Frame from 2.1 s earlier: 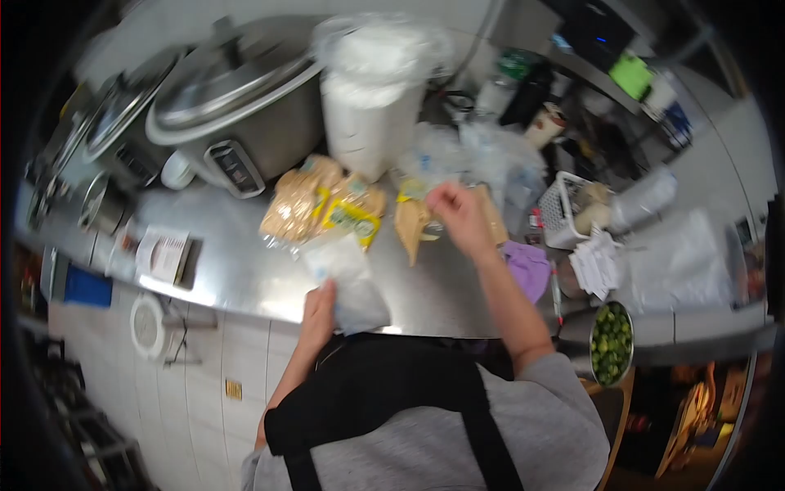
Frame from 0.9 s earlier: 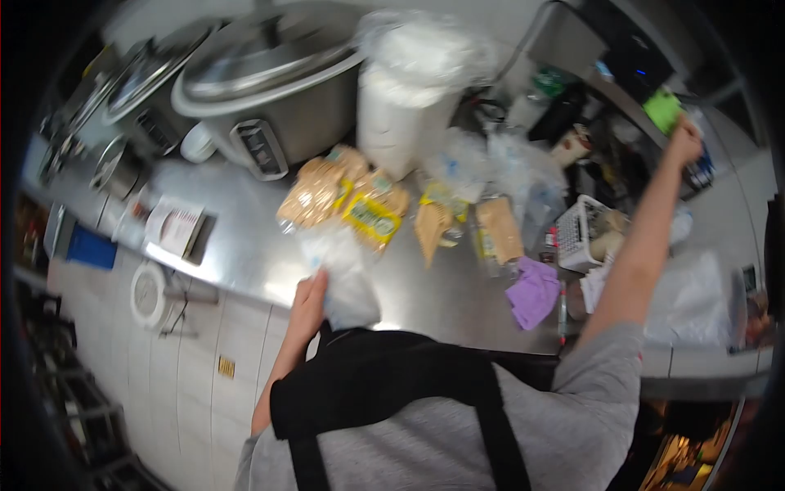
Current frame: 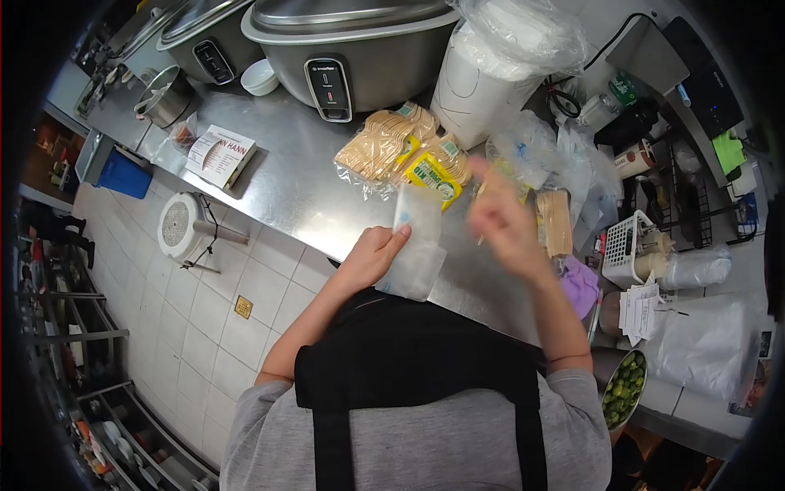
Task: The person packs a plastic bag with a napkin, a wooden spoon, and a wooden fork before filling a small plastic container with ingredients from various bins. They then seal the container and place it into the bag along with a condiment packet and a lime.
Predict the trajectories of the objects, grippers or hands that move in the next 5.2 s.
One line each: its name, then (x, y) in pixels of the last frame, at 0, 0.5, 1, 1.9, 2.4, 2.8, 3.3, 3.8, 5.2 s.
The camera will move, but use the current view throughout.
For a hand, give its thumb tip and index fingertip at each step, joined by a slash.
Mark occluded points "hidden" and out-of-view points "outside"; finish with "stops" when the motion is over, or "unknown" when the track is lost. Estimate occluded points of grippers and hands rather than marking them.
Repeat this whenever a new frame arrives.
folded plastic cutlery packet: (415, 243) (409, 251) (414, 246) (612, 170) stops
clear plastic bag with blue print: hidden hidden hidden hidden hidden hidden (460, 281) (421, 236) (413, 239)
left hand: (408, 227)/(394, 254) (401, 233)/(392, 261) (402, 236)/(402, 259) (391, 223)/(398, 215) (403, 228)/(410, 220) (413, 242)/(422, 232) (448, 272)/(453, 222) (399, 207)/(394, 193) (388, 233)/(380, 205)
right hand: (477, 218)/(469, 197) (423, 237)/(414, 193) (420, 226)/(432, 189) (636, 199)/(629, 197) (581, 270)/(591, 265) (577, 212)/(580, 211) (469, 237)/(461, 246) (459, 232)/(460, 233) (451, 224)/(467, 225)

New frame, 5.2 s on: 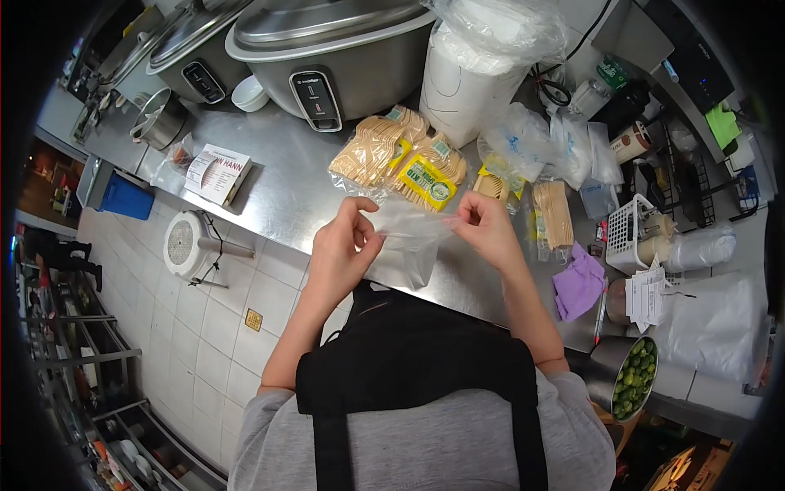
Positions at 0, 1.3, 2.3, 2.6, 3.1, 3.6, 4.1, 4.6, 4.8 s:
clear plastic bag with blue print: (408, 242) (385, 194) (370, 203) (368, 209) (364, 211) (351, 201) stops
white paper napkin: hidden hidden hidden hidden outside (409, 228) (450, 233) (474, 235) (443, 237)
left hand: (381, 238)/(371, 211) (327, 228)/(363, 197) (396, 269)/(416, 257) (386, 269)/(404, 253) (397, 263)/(394, 216) (390, 231)/(384, 221) (421, 232)/(411, 211) (399, 245)/(413, 224) (409, 263)/(416, 253)
right hand: (444, 224)/(461, 223) (413, 243)/(422, 209) (543, 29)/(542, 25) (501, 18)/(500, 12) (503, 10)/(514, 6) (434, 245)/(431, 234) (469, 249)/(466, 231) (502, 257)/(495, 237) (470, 260)/(458, 246)

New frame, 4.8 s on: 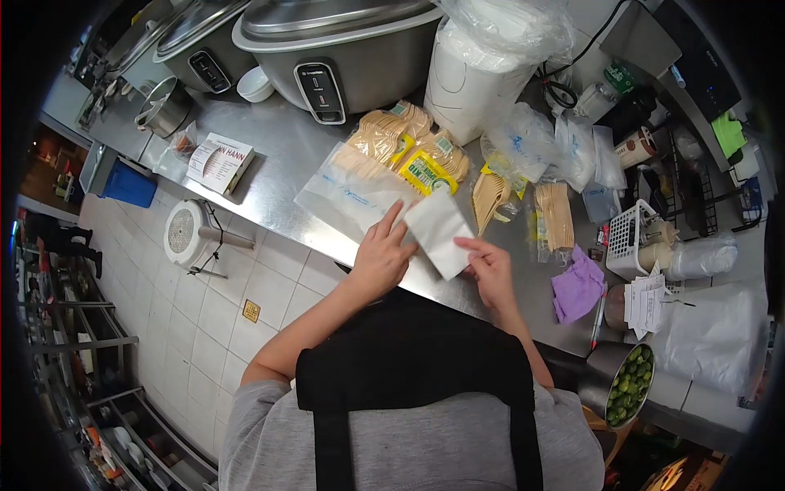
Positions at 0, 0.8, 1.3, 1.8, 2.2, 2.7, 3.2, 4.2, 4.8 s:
clear plastic bag with blue print: (353, 199) (380, 196) (381, 203) (377, 224) (389, 231) (398, 229) (385, 221) stops
white paper napkin: (440, 231) (375, 218) (338, 207) (338, 223) (357, 228) stops
wooden spoon: hidden hidden hidden hidden hidden (500, 224) (451, 280) (422, 271) (394, 262)
wooden fork: hidden hidden hidden hidden hidden hidden hidden (579, 269) (402, 269)
left hand: (407, 258)/(415, 248) (406, 251)/(425, 220) (419, 275)/(442, 246) (335, 244)/(346, 229) (345, 243)/(353, 231) (370, 230)/(382, 221) (443, 236)/(464, 234) (404, 223)/(426, 223) (375, 214)/(384, 213)
right hand: (468, 258)/(457, 243) (423, 241)/(413, 221) (383, 224)/(376, 203) (372, 241)/(362, 221) (464, 251)/(463, 250) (510, 198)/(515, 206) (467, 247)/(463, 242) (596, 283)/(598, 287) (427, 279)/(421, 284)

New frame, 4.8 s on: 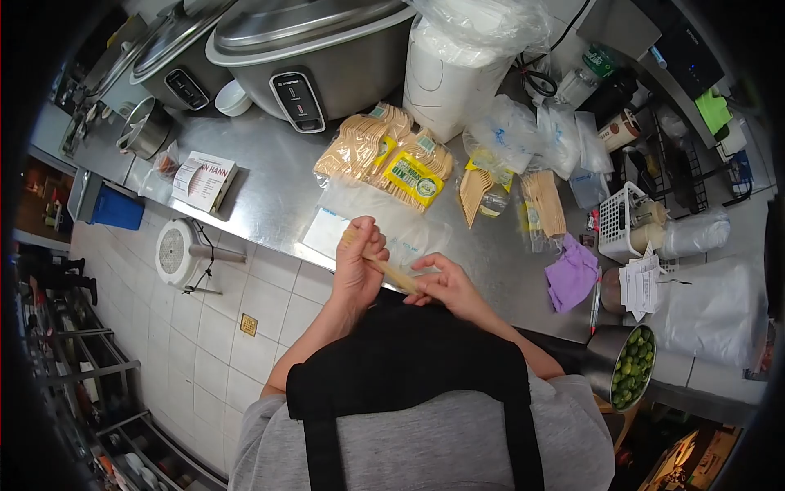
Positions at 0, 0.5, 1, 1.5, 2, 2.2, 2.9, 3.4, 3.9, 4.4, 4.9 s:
clear plastic bag with blue print: (378, 228) (378, 228) (374, 234) (386, 245) (387, 207) (394, 201) (377, 245) (258, 323) (203, 336) (192, 327) (210, 297)
white paper napkin: (326, 233) (326, 233) (326, 233) (326, 233) (348, 231) (361, 227) hidden hidden (206, 402) (193, 396) (214, 376)
wooden spoon: (385, 268) (441, 236) (443, 266) (414, 241) (416, 208) hidden hidden hidden (227, 342) (230, 339) (265, 320)
wooden fork: (394, 274) (444, 241) (448, 269) (418, 244) (420, 212) hidden hidden hidden (228, 338) (231, 337) (268, 316)
left hand: (362, 221)/(371, 219) (412, 227)/(396, 202) (414, 266)/(424, 235) (402, 209)/(406, 204) (387, 173)/(384, 172) (366, 157)/(357, 166) (345, 203)/(347, 195) (222, 281)/(227, 281) (195, 339)/(192, 326) (190, 341)/(190, 320) (242, 321)/(249, 297)
right hand: (419, 281)/(414, 286) (464, 264)/(451, 262) (467, 280)/(458, 285) (438, 245)/(435, 256) (437, 236)/(440, 234) (469, 237)/(468, 231) (430, 162)/(422, 156) (227, 246)/(221, 243) (159, 234)/(165, 220) (170, 195)/(175, 194) (165, 165)/(174, 166)

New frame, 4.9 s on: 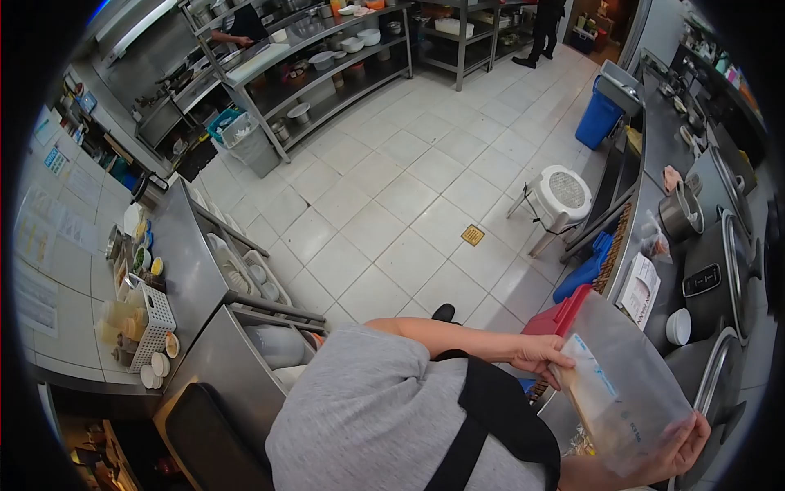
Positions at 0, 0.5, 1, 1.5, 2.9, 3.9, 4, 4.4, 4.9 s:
clear plastic bag with blue print: (622, 383) (647, 387) (607, 424) (605, 473) (536, 456) (533, 452) (530, 449) (540, 460) (565, 462)
white paper napkin: (587, 376) (614, 380) (582, 406) (604, 454) (544, 435) (537, 437) (540, 434) (561, 425) (561, 444)
wooden spoon: (577, 399) (601, 408) (572, 421) hidden hidden hidden hidden hidden (558, 448)
wooden fork: (579, 404) (604, 414) (571, 426) hidden hidden hidden hidden hidden (558, 451)
left hand: (573, 360)/(581, 366) (599, 363)/(605, 369) (585, 388)/(585, 391) (608, 411)/(606, 417) (545, 412)/(537, 413) (548, 407)/(549, 402) (559, 408)/(572, 400) (537, 447)/(555, 457) (568, 437)/(569, 442)
right hand: (694, 418)/(690, 416) (623, 459)/(642, 454) outside outside outside outside outside outside outside

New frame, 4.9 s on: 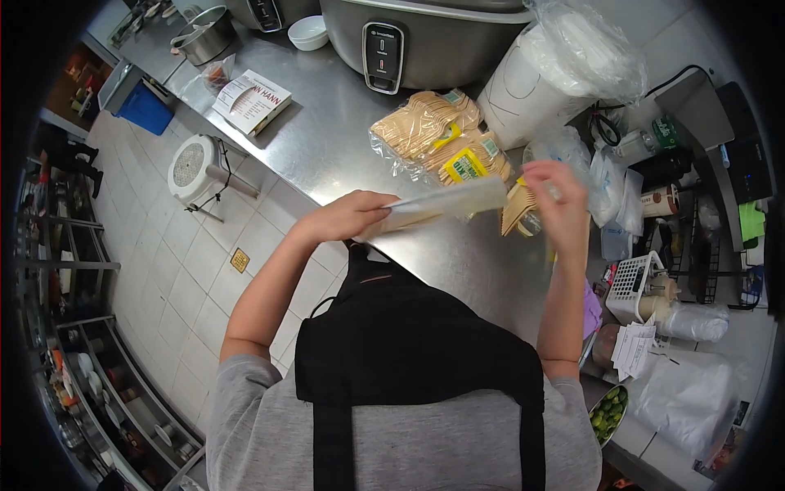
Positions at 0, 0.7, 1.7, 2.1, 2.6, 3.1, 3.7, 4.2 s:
clear plastic bag with blue print: (432, 206) (403, 136) (370, 223) (379, 220) (382, 206) (386, 208) (453, 206) (493, 229)
white paper napkin: (402, 217) hidden (374, 240) (387, 235) (390, 230) (393, 231) (447, 228) (479, 249)
left hand: (388, 212)/(403, 202) (383, 165)/(390, 150) (344, 214)/(378, 217) (373, 212)/(391, 211) (373, 204)/(398, 201) (376, 205)/(401, 201) (453, 195)/(470, 201) (495, 223)/(504, 235)
right hand: (530, 181)/(529, 169) (413, 145)/(413, 136) (389, 226)/(394, 231) (438, 208)/(440, 207) (765, 213)/(763, 219) (768, 218)/(766, 218) (737, 257)/(735, 253) (653, 300)/(656, 299)

